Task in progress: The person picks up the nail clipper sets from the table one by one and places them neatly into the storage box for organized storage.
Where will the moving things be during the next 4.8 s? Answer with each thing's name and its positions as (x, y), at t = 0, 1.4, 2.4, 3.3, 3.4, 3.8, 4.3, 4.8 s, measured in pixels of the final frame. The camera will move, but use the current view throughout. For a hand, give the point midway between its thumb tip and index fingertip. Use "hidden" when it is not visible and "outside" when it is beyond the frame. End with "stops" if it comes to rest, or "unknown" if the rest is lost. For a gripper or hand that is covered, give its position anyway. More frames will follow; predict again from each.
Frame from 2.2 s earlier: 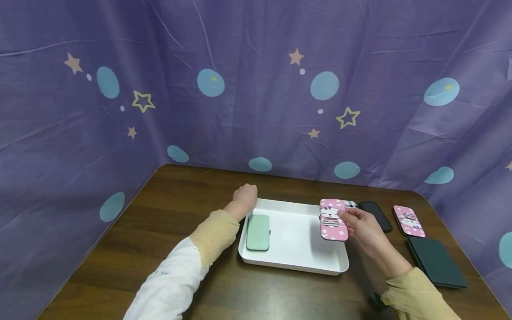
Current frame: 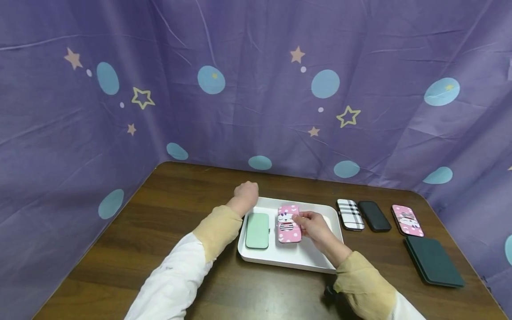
right hand: (289, 216) (285, 225) (285, 226) (285, 228) (285, 228) (286, 228) (291, 226) (301, 219)

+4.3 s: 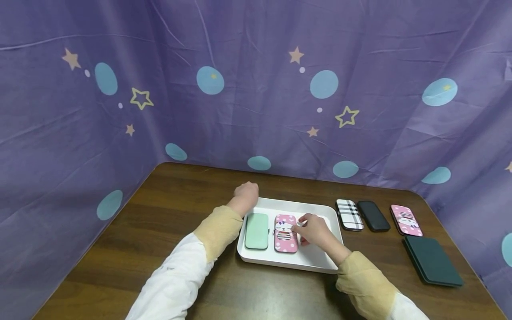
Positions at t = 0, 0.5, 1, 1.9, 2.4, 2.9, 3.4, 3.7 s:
right hand: (290, 226) (300, 219) (313, 216) (349, 222) (379, 221) (397, 222) (408, 224) (417, 228)

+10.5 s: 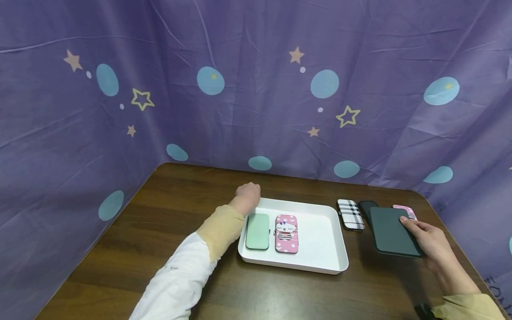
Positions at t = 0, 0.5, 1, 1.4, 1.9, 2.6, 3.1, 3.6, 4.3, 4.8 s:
large dark green nail clipper case: (395, 232) (379, 228) (365, 228) (353, 229) (338, 230) (328, 231) (322, 233) stops
right hand: (396, 220) (381, 217) (369, 216) (358, 217) (341, 217) (331, 218) (324, 218) (320, 219) stops

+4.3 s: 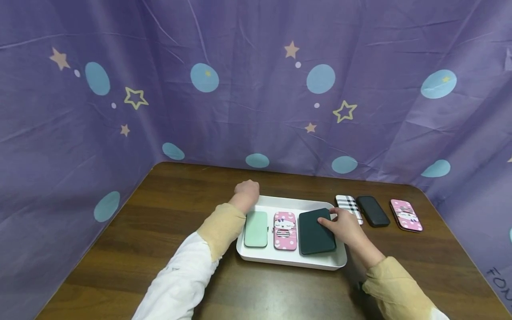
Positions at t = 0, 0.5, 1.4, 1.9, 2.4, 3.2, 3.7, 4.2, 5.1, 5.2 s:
right hand: (319, 217) (316, 216) (314, 227) (314, 226) (314, 224) (319, 223) (317, 210) (321, 198) (330, 192) (332, 193)

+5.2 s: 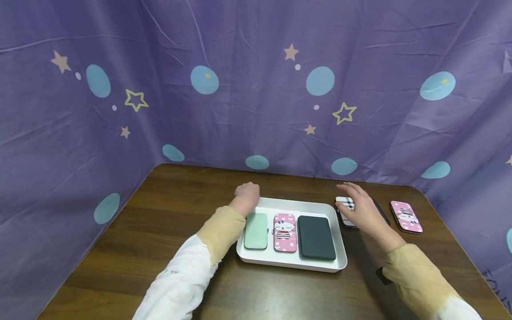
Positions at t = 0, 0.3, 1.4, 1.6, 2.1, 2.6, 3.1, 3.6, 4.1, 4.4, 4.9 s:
right hand: (332, 194) (334, 196) (347, 209) stops

